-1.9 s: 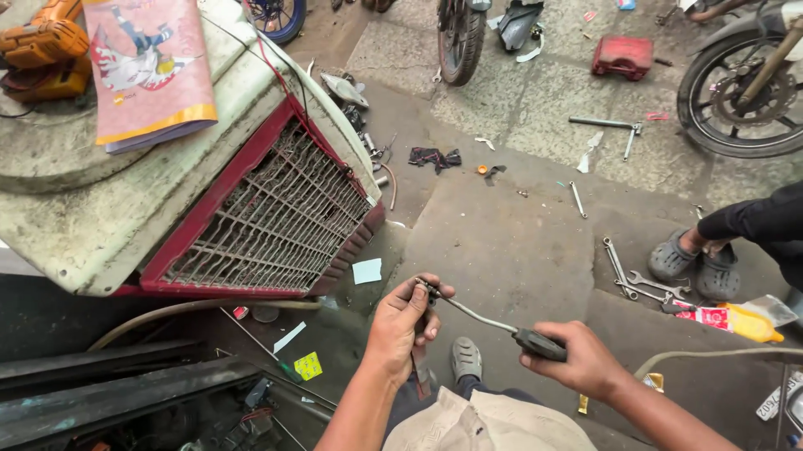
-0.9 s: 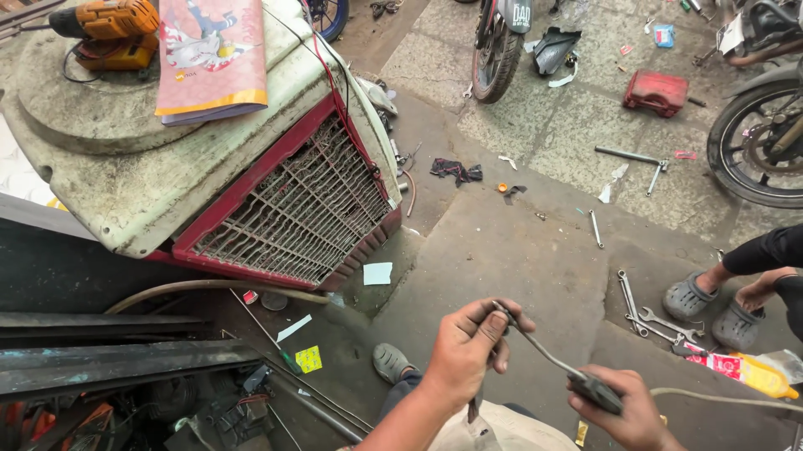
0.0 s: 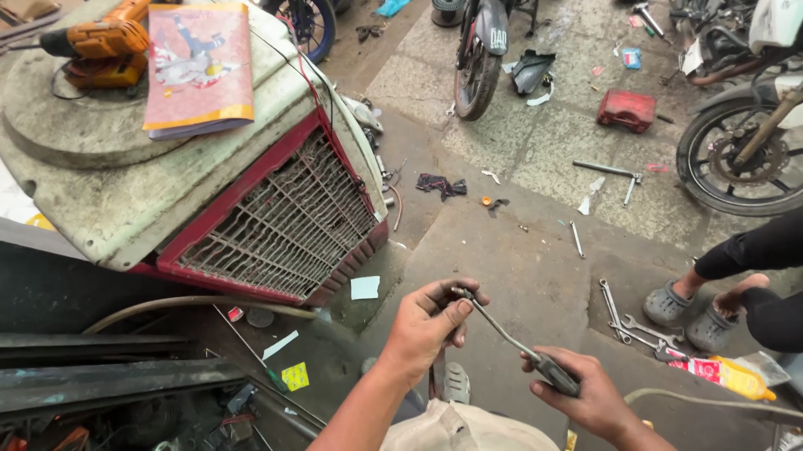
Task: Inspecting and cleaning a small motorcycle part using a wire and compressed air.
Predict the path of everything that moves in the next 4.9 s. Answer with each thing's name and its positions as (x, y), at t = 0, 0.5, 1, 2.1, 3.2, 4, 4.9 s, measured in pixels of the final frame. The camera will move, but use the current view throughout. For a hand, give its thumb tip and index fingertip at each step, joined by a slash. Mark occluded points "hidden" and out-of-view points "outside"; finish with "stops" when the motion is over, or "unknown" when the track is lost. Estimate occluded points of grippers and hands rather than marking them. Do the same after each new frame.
air blow gun with hose: (550, 370) (551, 371) (544, 372) (559, 375) (538, 384) (521, 374) (479, 306)
small spark plug: (459, 293) (457, 285) (454, 287) (485, 299) (473, 305) (448, 296) (400, 227)
brown sandpaper strip: (438, 373) (448, 367) (450, 361) hidden hidden (455, 388) (411, 310)
left hand: (466, 303)/(475, 289) (463, 295)/(469, 276) (459, 298)/(461, 276) (495, 313)/(490, 289) (484, 315)/(479, 295) (457, 308)/(454, 290) (410, 235)/(409, 227)
right hand: (535, 388)/(530, 358) (538, 387)/(528, 353) (533, 383)/(524, 352) (545, 390)/(534, 363) (526, 388)/(529, 360) (508, 383)/(511, 356) (472, 325)/(484, 309)

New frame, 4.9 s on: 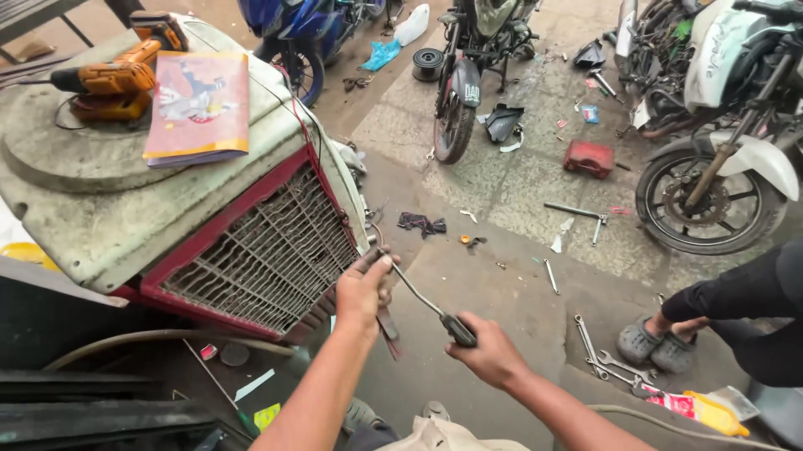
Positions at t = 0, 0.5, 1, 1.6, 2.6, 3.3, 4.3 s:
air blow gun with hose: (455, 328) (472, 310) (541, 340) (503, 346) (506, 350) (491, 349) (755, 294)
small spark plug: (380, 252) (406, 228) (412, 227) (419, 263) (406, 271) (402, 280) (359, 285)
brown sandpaper strip: (389, 332) (403, 305) (404, 315) (403, 349) hidden hidden (363, 322)
left hand: (389, 260)/(389, 251) (409, 240)/(409, 229) (414, 242)/(417, 231) (419, 272)/(420, 259) (413, 282)/(411, 263) (407, 288)/(407, 271) (365, 292)/(362, 268)
right hand: (448, 347)/(459, 331) (462, 335)/(464, 306) (525, 362)/(525, 329) (500, 371)/(486, 332) (504, 372)/(486, 338) (493, 371)/(478, 345) (774, 264)/(773, 255)

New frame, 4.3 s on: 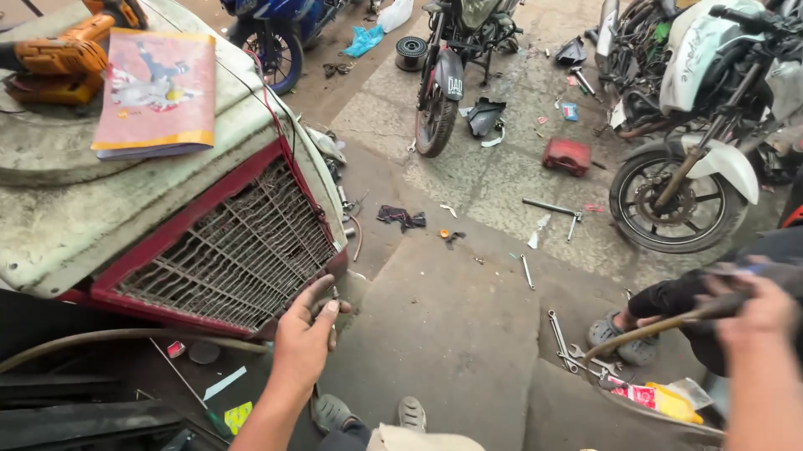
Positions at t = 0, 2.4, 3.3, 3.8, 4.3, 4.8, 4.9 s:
small spark plug: (329, 297) (158, 345) (126, 266) (134, 228) (102, 220) stops
brown sandpaper strip: (333, 336) (188, 427) (157, 232) (169, 203) (185, 233) (186, 234) (168, 218)
left hand: (335, 305)/(333, 279) (169, 349)/(176, 335) (120, 271)/(140, 256) (139, 237)/(144, 221) (112, 227)/(109, 211) (108, 226)/(109, 215) (106, 225)/(103, 213)
right hand: (743, 272)/(742, 263) (315, 351)/(314, 348) (151, 237)/(157, 236) (144, 219)/(158, 220) (174, 215)/(185, 214) (181, 244)/(190, 223) (164, 233)/(175, 204)

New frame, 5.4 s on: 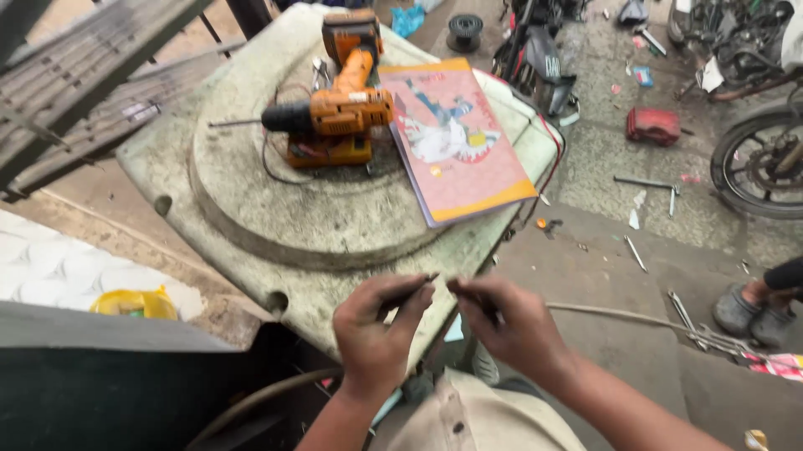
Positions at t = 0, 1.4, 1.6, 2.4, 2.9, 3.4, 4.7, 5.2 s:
small spark plug: (425, 281) (459, 252) (464, 257) (485, 250) (486, 256) (494, 245) (526, 250) (521, 230)
brown sandpaper strip: (462, 291) (504, 260) (475, 251) (517, 231) (501, 270) (529, 258) (534, 221) (534, 218)
left hand: (431, 291)/(424, 277) (457, 262)/(456, 256) (472, 266)/(470, 260) (485, 271)/(487, 265) (489, 271)/(491, 265) (498, 267)/(496, 261) (528, 261)/(525, 254) (523, 249)/(506, 245)
right hand: (466, 307)/(471, 279) (505, 269)/(498, 242) (494, 277)/(488, 247) (522, 267)/(518, 218) (511, 295)/(505, 254) (525, 255)/(512, 218) (544, 237)/(539, 196) (546, 229)/(532, 205)

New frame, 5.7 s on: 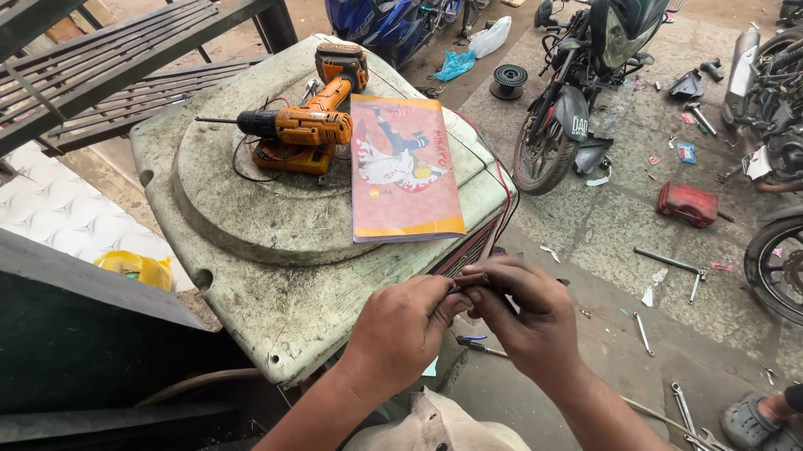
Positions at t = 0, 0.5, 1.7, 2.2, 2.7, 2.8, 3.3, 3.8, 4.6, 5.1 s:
small spark plug: (453, 288) (452, 276) (435, 284) (426, 270) (428, 265) (422, 271) (412, 261) (421, 265) (441, 271) (452, 281)
brown sandpaper strip: (472, 281) (473, 268) (471, 280) (486, 259) (454, 266) (452, 282) (487, 286) (498, 299) (460, 265) (464, 260)
left hand: (461, 299)/(453, 293) (460, 290)/(438, 286) (438, 290)/(423, 287) (433, 275)/(425, 269) (436, 277)/(428, 270) (429, 274)/(422, 266) (419, 272)/(414, 269) (430, 270)/(417, 275) (447, 281)/(426, 285) (459, 295)/(440, 298)
right hand: (476, 292)/(471, 270) (473, 284)/(473, 251) (466, 289)/(467, 264) (474, 272)/(472, 251) (453, 282)/(451, 263) (458, 286)/(453, 265) (478, 273)/(473, 238) (501, 275)/(461, 252) (460, 274)/(450, 250) (462, 266)/(457, 256)

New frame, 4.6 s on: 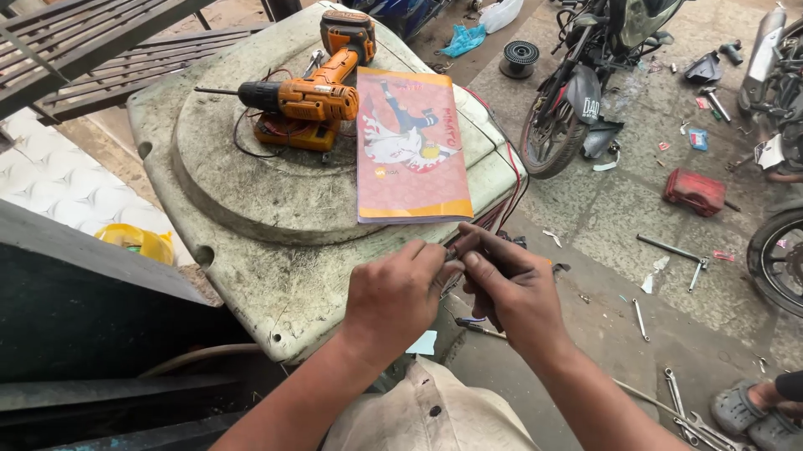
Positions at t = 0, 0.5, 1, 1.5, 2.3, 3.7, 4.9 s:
small spark plug: (449, 254) (460, 264) (448, 254) (440, 258) (435, 253) (435, 241) (430, 234)
brown sandpaper strip: (468, 248) (473, 244) (462, 240) (450, 237) (450, 235) (446, 213) (461, 221)
left hand: (455, 265)/(433, 267) (467, 279)/(447, 281) (459, 271)/(439, 275) (449, 276)/(435, 275) (444, 265)/(427, 264) (439, 239)/(438, 251) (416, 229)/(424, 264)
right hand: (469, 258)/(459, 233) (471, 250)/(465, 240) (464, 243)/(459, 231) (451, 243)/(447, 229) (453, 242)/(449, 226) (448, 217)/(445, 202) (462, 228)/(453, 218)

